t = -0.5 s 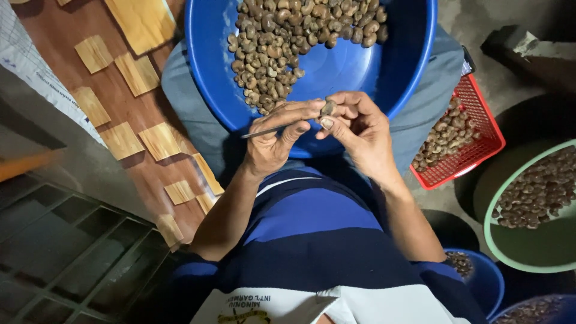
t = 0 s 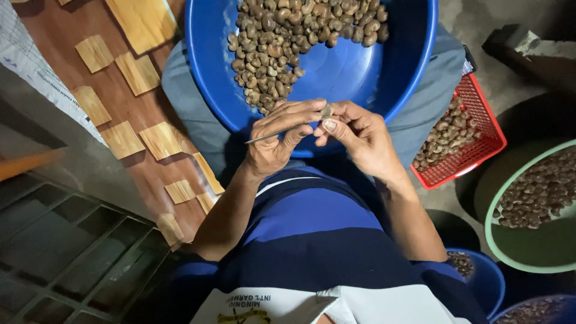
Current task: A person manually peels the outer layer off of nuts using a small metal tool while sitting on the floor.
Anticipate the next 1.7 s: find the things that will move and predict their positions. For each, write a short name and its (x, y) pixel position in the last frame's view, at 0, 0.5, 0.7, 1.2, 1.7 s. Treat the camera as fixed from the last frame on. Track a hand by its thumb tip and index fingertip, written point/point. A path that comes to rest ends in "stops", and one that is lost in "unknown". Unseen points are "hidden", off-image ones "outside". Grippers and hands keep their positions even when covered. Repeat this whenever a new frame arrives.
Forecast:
right hand: (324, 120)/(317, 113) (319, 122)/(312, 115) (316, 126)/(310, 115) (322, 124)/(324, 122) (323, 120)/(327, 117)

